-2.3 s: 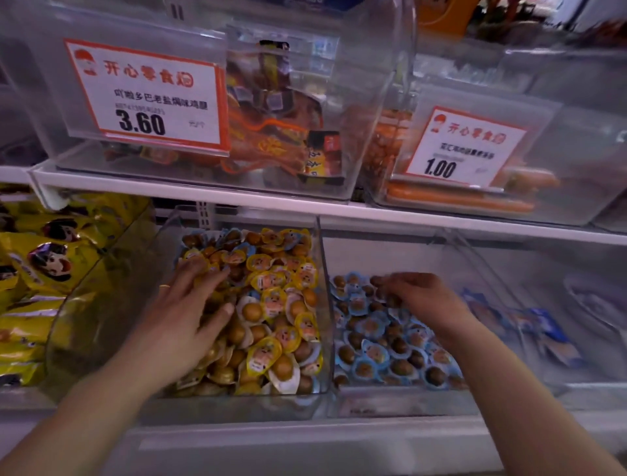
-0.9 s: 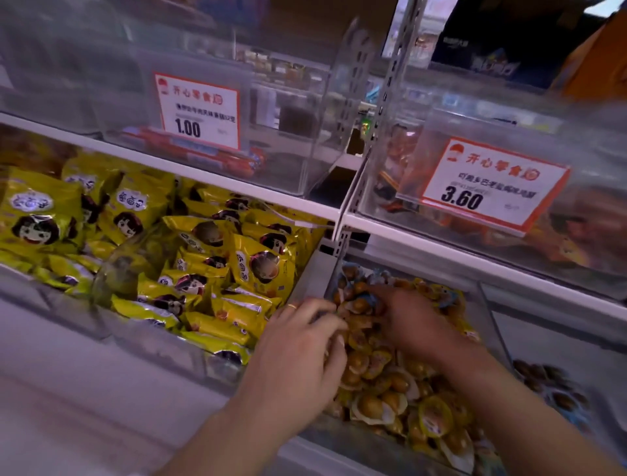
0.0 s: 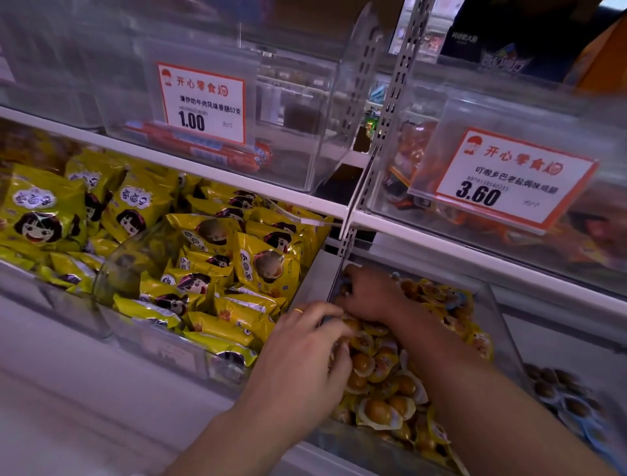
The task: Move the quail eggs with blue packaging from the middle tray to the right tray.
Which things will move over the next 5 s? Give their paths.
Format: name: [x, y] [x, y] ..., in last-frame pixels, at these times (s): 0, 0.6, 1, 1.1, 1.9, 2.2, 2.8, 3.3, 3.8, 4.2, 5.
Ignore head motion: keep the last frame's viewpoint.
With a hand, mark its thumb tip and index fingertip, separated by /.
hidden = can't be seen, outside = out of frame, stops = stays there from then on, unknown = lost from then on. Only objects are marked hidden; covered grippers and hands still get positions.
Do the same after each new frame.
bunch of blue-wrapped quail eggs: hidden [433, 293] [444, 337] [446, 335] [408, 366] [413, 355] [415, 351] [510, 375] [599, 398] hidden hidden
left hand: [348, 345]/[356, 336] [401, 343]/[402, 307] [375, 343]/[392, 337] [386, 349]/[394, 334] [390, 365]/[406, 336] [404, 359]/[401, 340] [399, 309]/[403, 293] [475, 328]/[456, 279] [432, 371]/[440, 357] [397, 375]/[411, 358] [402, 384]/[390, 362]
right hand: [333, 298]/[345, 282] [407, 297]/[411, 290] [425, 330]/[417, 325] [441, 323]/[430, 320] [395, 379]/[397, 344] [423, 349]/[433, 351] [419, 337]/[412, 337] [442, 306]/[427, 295] [599, 371]/[577, 371] [608, 367]/[586, 347] [406, 363]/[392, 319]

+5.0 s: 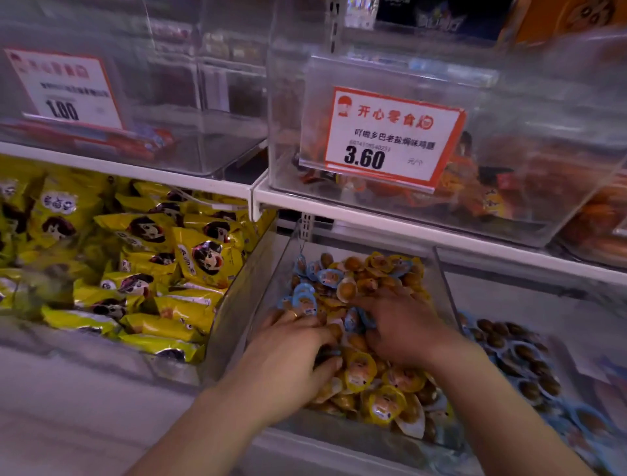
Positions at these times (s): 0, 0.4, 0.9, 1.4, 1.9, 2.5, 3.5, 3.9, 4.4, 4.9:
bunch of blue-wrapped quail eggs: hidden [317, 312] [307, 341] [298, 353] [302, 349] [329, 319] [493, 306] hidden hidden hidden
bunch of blue-wrapped quail eggs: hidden hidden hidden [313, 274] [324, 276] [397, 315] [490, 317] hidden hidden hidden
left hand: [344, 356]/[337, 336] [316, 301]/[331, 292] [316, 282]/[351, 291] [298, 327]/[313, 320] [301, 324]/[313, 317] [348, 315]/[342, 294] [397, 324]/[397, 302] [366, 358]/[374, 333] [332, 347]/[334, 323] [241, 294]/[259, 281]
right hand: [355, 335]/[344, 294] [329, 319]/[316, 299] [314, 336]/[297, 264] [301, 289]/[316, 245] [316, 282]/[315, 278] [389, 308]/[384, 287] [494, 277]/[485, 289] [498, 283]/[483, 277] [386, 352]/[374, 317] [320, 295]/[317, 267]

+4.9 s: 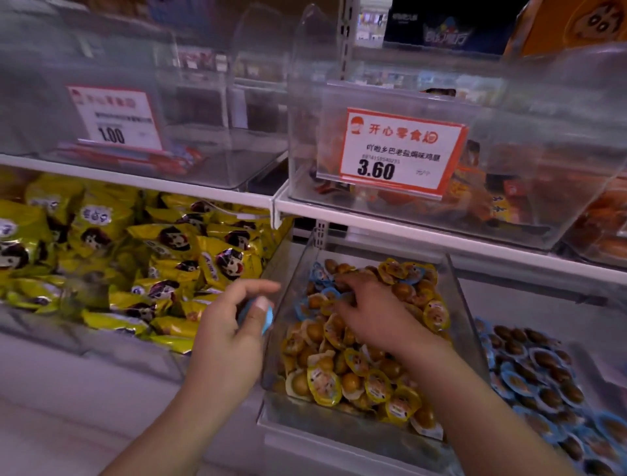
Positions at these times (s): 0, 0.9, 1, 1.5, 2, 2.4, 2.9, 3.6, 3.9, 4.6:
bunch of blue-wrapped quail eggs: [258, 315] [251, 316] [250, 317] [288, 312] [353, 321] [339, 343] [348, 310] [403, 349] [503, 346] hidden
blue-wrapped quail egg: hidden hidden hidden hidden hidden hidden [335, 391] hidden hidden [341, 364]
left hand: [261, 297]/[279, 285] [254, 300]/[275, 300] [254, 302]/[275, 302] [291, 301]/[313, 303] [354, 327]/[358, 317] [358, 349]/[358, 333] [345, 311]/[355, 302] [436, 361]/[403, 285] [457, 371]/[441, 314] [364, 394]/[349, 345]
right hand: [335, 300]/[332, 273] [298, 301]/[307, 291] [299, 306]/[308, 289] [336, 290]/[335, 280] [404, 333]/[367, 309] [389, 343]/[375, 317] [390, 308]/[389, 299] [396, 320]/[387, 311] [496, 325]/[495, 306] [426, 334]/[404, 316]

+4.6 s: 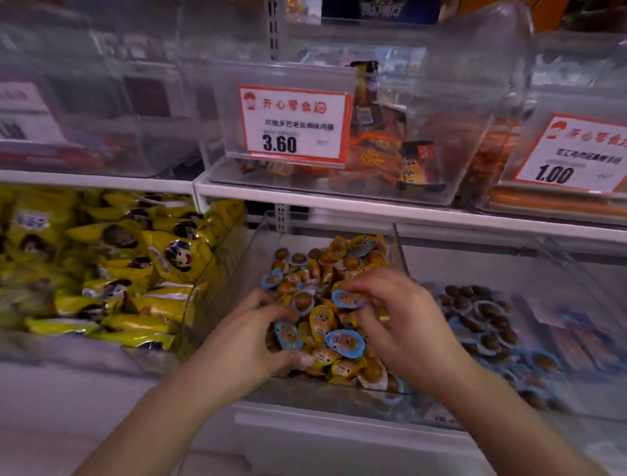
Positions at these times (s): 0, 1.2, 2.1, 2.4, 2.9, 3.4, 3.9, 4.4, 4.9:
bunch of blue-wrapped quail eggs: [347, 298] [338, 287] [424, 280] hidden hidden hidden hidden hidden hidden
blue-wrapped quail egg: [287, 336] [277, 351] [428, 289] hidden hidden hidden hidden hidden hidden
bunch of blue-wrapped quail eggs: hidden hidden hidden hidden hidden [287, 324] [266, 294] [264, 322] [260, 333]
left hand: [312, 360]/[300, 318] [292, 327]/[296, 330] [369, 294]/[377, 257] [322, 302]/[328, 286] [303, 325]/[310, 294] [285, 318]/[292, 302] [265, 285]/[266, 271] [251, 295]/[270, 297] [253, 304]/[268, 312]
right hand: [361, 297]/[341, 284] [330, 283]/[322, 274] [421, 248]/[408, 264] [475, 266]/[464, 269] [405, 264]/[384, 256] [294, 302]/[287, 274] [295, 256]/[289, 255] [271, 264]/[267, 264] [270, 284]/[270, 286]

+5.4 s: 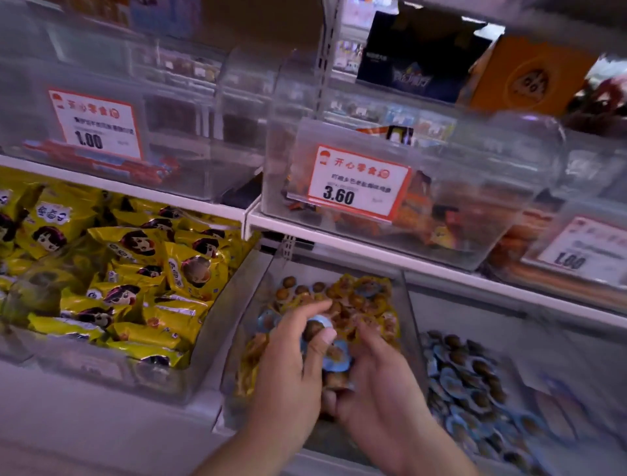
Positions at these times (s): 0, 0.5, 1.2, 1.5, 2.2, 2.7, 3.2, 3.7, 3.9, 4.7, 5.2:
bunch of blue-wrapped quail eggs: [326, 343] [452, 354] hidden hidden hidden hidden hidden hidden hidden hidden hidden
bunch of blue-wrapped quail eggs: hidden hidden hidden hidden hidden [286, 311] [327, 333] [370, 325] [384, 309] [450, 339] hidden
blue-wrapped quail egg: hidden hidden hidden hidden hidden hidden hidden [307, 334] [319, 318] [448, 341] hidden
left hand: [329, 326]/[334, 303] [370, 349]/[374, 316] [298, 323]/[310, 313] [241, 327]/[258, 309] [217, 313]/[236, 294] [217, 319]/[240, 301] [347, 360]/[332, 290] [311, 329]/[323, 313] [321, 315]/[326, 297] [358, 355]/[361, 332] [300, 332]/[308, 326]
right hand: [348, 321]/[302, 331] [448, 313]/[442, 314] [480, 332]/[464, 326] [309, 321]/[304, 297] [265, 331]/[277, 304] [285, 312]/[291, 309] [330, 322]/[316, 316] [351, 330]/[349, 310] [368, 312]/[370, 289] [452, 312]/[450, 314] [444, 293]/[430, 290]

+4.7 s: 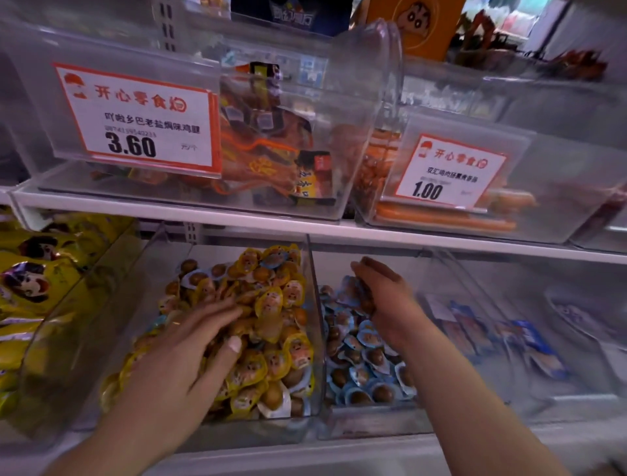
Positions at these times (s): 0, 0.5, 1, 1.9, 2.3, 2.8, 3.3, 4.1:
bunch of blue-wrapped quail eggs: [199, 274] [199, 274] [190, 271] [183, 265] [236, 316] [256, 305] [335, 288] hidden
left hand: [239, 338]/[248, 310] [162, 329]/[180, 318] [92, 338]/[120, 304] [80, 321]/[116, 295] [210, 316]/[195, 286] [175, 325]/[191, 302] [241, 347]/[249, 309] [213, 336]/[215, 310]
right hand: [353, 265]/[353, 267] [338, 248]/[325, 247] [187, 278]/[201, 254] [171, 280]/[170, 267] [225, 294]/[212, 282] [257, 287]/[246, 286] [323, 255]/[319, 271] [294, 311]/[284, 300]

